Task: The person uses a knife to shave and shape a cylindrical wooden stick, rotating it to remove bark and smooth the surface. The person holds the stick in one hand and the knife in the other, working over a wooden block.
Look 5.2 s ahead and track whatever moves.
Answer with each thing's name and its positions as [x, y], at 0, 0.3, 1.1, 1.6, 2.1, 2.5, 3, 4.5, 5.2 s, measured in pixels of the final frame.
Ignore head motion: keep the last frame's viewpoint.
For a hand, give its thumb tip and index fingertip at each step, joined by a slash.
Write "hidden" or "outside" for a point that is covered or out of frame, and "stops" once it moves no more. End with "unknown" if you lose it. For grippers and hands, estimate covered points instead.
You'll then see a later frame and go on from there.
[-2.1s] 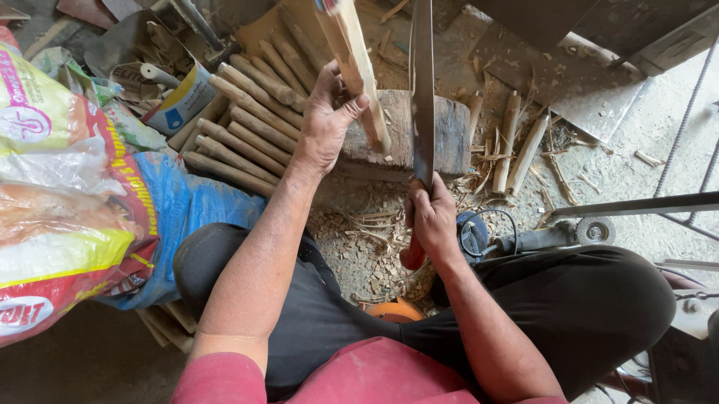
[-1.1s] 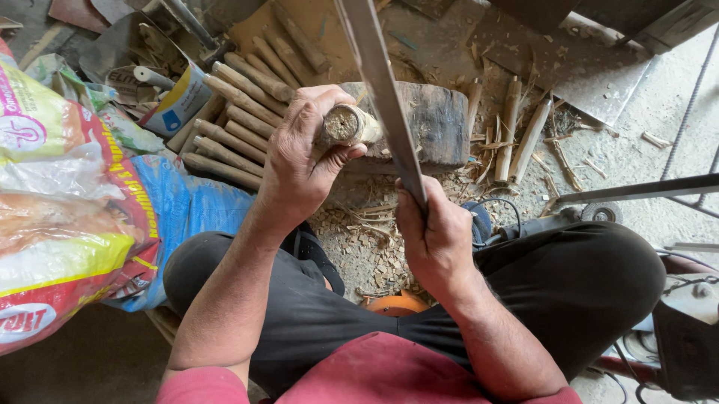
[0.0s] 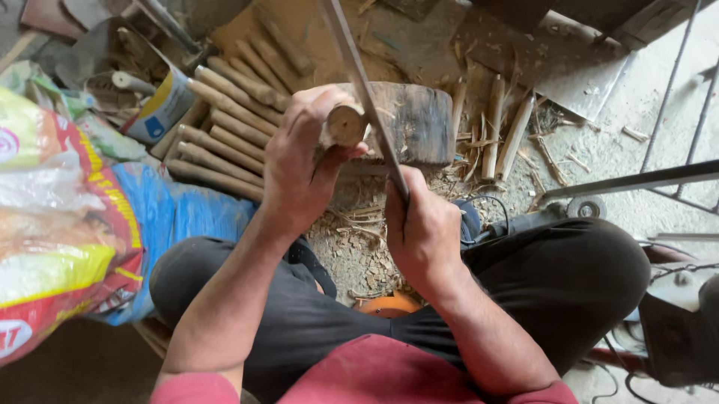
wooden stick with metal ferrule: [348, 122] [348, 111] [343, 116] [338, 114] [331, 121] [337, 111] [338, 117] [343, 100] [343, 119]
large knife with red handle: [373, 114] [372, 116] [378, 128] [369, 127] [361, 134] [395, 124] [425, 138] [419, 131] [391, 141]
left hand: [364, 137]/[340, 92] [363, 106]/[345, 54] [354, 128]/[325, 86] [351, 132]/[322, 94] [353, 125]/[308, 75] [348, 133]/[312, 87] [350, 132]/[314, 92] [356, 121]/[314, 73] [359, 131]/[322, 90]
right hand: [390, 179]/[390, 166] [386, 165]/[388, 155] [389, 187]/[389, 174] [379, 183]/[382, 185] [371, 173]/[377, 168] [403, 185]/[400, 179] [417, 190]/[410, 187] [417, 181]/[413, 173] [390, 176]/[391, 171]

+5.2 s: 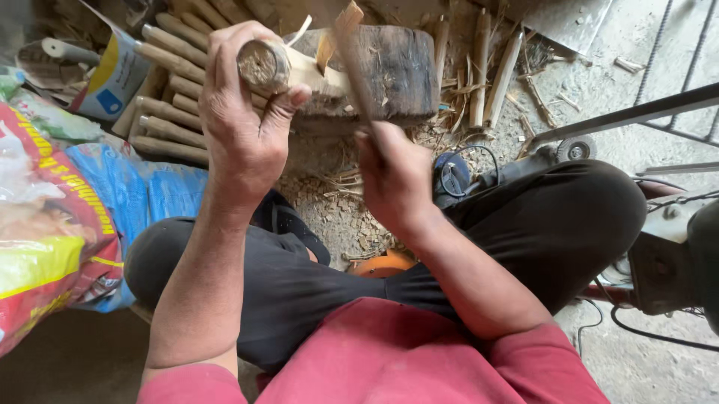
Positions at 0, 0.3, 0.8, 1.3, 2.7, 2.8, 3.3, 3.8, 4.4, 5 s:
wooden stick with metal ferrule: [298, 73] [296, 70] [318, 101] [260, 28] [267, 60] [260, 69] [263, 50] [274, 61] [276, 44] [277, 48]
large knife with red handle: [359, 95] [336, 96] [331, 103] [389, 74] [327, 91] [335, 88] [343, 82] [364, 78] [373, 76] [346, 76]
left hand: [318, 87]/[268, 38] [310, 105]/[270, 60] [304, 78]/[327, 97] [270, 50]/[261, 17] [285, 73]/[216, 28] [279, 60]/[223, 21] [282, 70]/[232, 42] [286, 72]/[227, 36] [288, 73]/[216, 20] [294, 61]/[235, 28]
right hand: [361, 136]/[363, 130] [348, 136]/[356, 140] [359, 155]/[360, 154] [387, 140]/[376, 141] [342, 136]/[347, 139] [346, 131]/[345, 134] [357, 134]/[358, 141] [369, 130]/[368, 137] [367, 131]/[363, 132] [352, 115]/[354, 120]

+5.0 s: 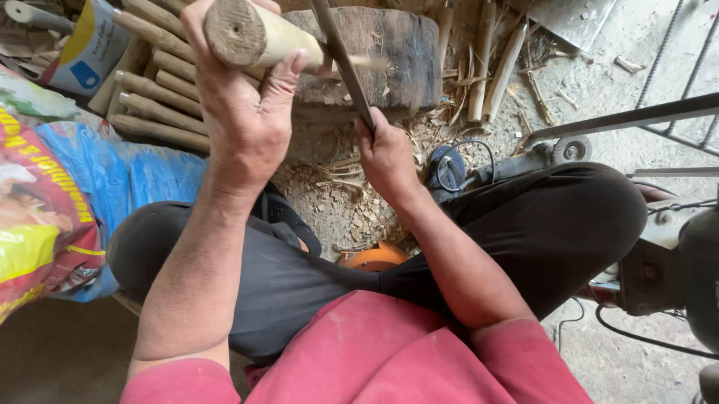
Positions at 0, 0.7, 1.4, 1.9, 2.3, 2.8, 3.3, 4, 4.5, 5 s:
wooden stick with metal ferrule: [285, 45] [275, 44] [275, 45] [273, 47] [273, 49] [240, 24] [244, 15] [234, 37] [207, 22] [233, 48]
large knife with red handle: [349, 76] [350, 78] [378, 84] [378, 74] [351, 90] [334, 81] [382, 68] [376, 71] [403, 75] [392, 51]
left hand: [303, 59]/[242, 22] [295, 49]/[235, 9] [291, 65]/[242, 31] [281, 62]/[224, 14] [286, 70]/[251, 27] [285, 61]/[259, 37] [284, 63]/[258, 16] [276, 56]/[230, 21] [236, 39]/[172, 7] [192, 39]/[220, 19]
right hand: [354, 116]/[356, 121] [368, 124]/[367, 127] [373, 124]/[372, 136] [376, 115]/[375, 124] [358, 122]/[366, 129] [341, 134]/[334, 152] [377, 130]/[364, 141] [368, 135]/[360, 144] [388, 127]/[385, 139] [393, 115]/[394, 120]

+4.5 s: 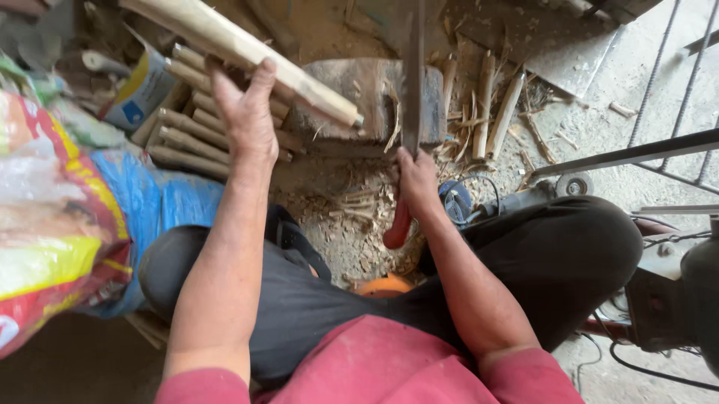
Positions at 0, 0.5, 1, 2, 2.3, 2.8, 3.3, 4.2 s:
wooden stick with metal ferrule: [247, 53] [270, 73] [304, 77] [308, 107] [309, 99] [334, 104] [331, 113] [305, 101]
large knife with red handle: [412, 101] [402, 81] [353, 77] [353, 93] [353, 93] [353, 93] [353, 93] [370, 92]
left hand: [271, 66]/[219, 40] [238, 64]/[261, 49] [280, 71]/[304, 63] [289, 79]/[286, 62] [301, 72]/[271, 51] [326, 122]/[342, 94] [356, 127]/[343, 107] [292, 83]/[301, 56]
right hand: [398, 146]/[394, 158] [403, 137]/[404, 141] [364, 131]/[369, 107] [332, 146]/[309, 145] [339, 142]/[312, 142] [362, 128]/[331, 130] [353, 166]/[347, 170] [372, 153]/[380, 137]

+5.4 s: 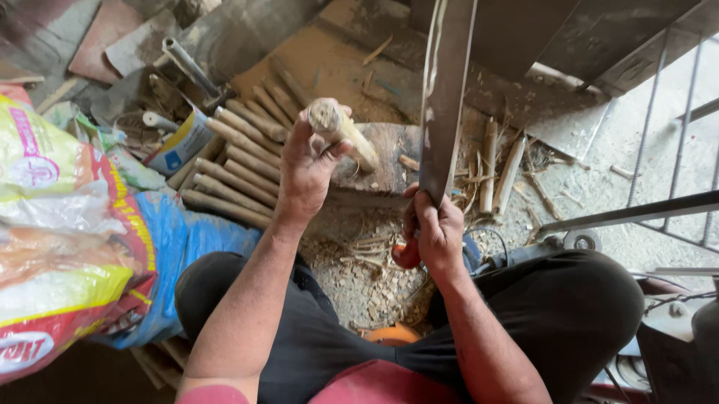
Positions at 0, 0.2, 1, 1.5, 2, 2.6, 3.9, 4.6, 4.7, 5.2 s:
wooden stick with metal ferrule: [346, 135] [346, 134] [361, 155] [371, 169] [372, 174] [375, 173] [348, 158] [358, 167] [359, 169] [356, 161]
large knife with red handle: [439, 140] [442, 141] [403, 152] [390, 153] [393, 159] [394, 155] [377, 163] [381, 159] [381, 161] [377, 157]
left hand: [348, 145]/[337, 111] [341, 140]/[329, 98] [376, 174]/[356, 138] [381, 185]/[373, 149] [379, 190]/[378, 153] [380, 189]/[378, 153] [360, 176]/[337, 140] [373, 183]/[355, 149] [371, 183]/[356, 150] [367, 172]/[360, 131]
right hand: [421, 197]/[405, 199] [426, 195]/[409, 195] [403, 214]/[394, 198] [398, 214]/[394, 198] [402, 216]/[397, 197] [402, 214]/[400, 197] [392, 215]/[389, 206] [389, 211]/[386, 199] [390, 211]/[387, 199] [386, 207]/[387, 194]

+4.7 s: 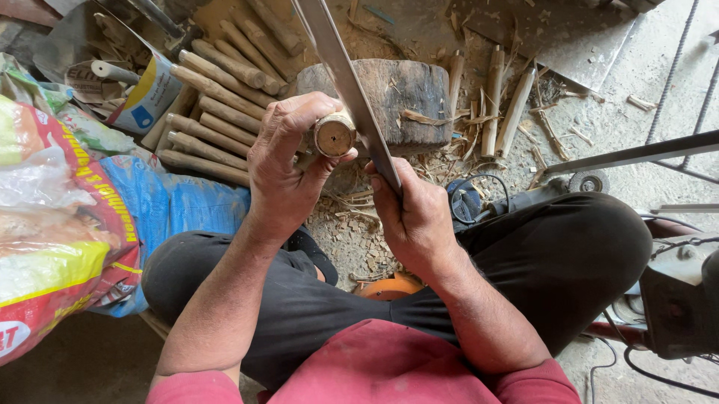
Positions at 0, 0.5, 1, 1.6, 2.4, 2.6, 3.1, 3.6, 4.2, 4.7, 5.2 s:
wooden stick with metal ferrule: [337, 132] [333, 123] [319, 92] [323, 90] [329, 97] [330, 99] [339, 99] [298, 113] [310, 91] [292, 92] [318, 98]
large knife with red handle: [364, 121] [359, 115] [362, 88] [359, 83] [358, 88] [359, 91] [363, 87] [353, 113] [373, 119] [383, 104] [367, 101]
left hand: [353, 149]/[331, 109] [348, 135]/[335, 84] [332, 105]/[296, 58] [348, 113]/[318, 65] [351, 117]/[322, 69] [348, 117]/[321, 70] [336, 118]/[320, 74] [317, 95]/[271, 42] [320, 102]/[301, 51] [296, 119]/[265, 72] [325, 118]/[310, 66]
right hand: [377, 179]/[372, 166] [372, 174]/[372, 159] [380, 141]/[384, 142] [377, 146]/[371, 137] [374, 148]/[369, 137] [376, 150]/[373, 138] [374, 140]/[374, 130] [381, 145]/[386, 137] [378, 152]/[371, 156] [391, 153]/[386, 159] [378, 169]/[372, 162]

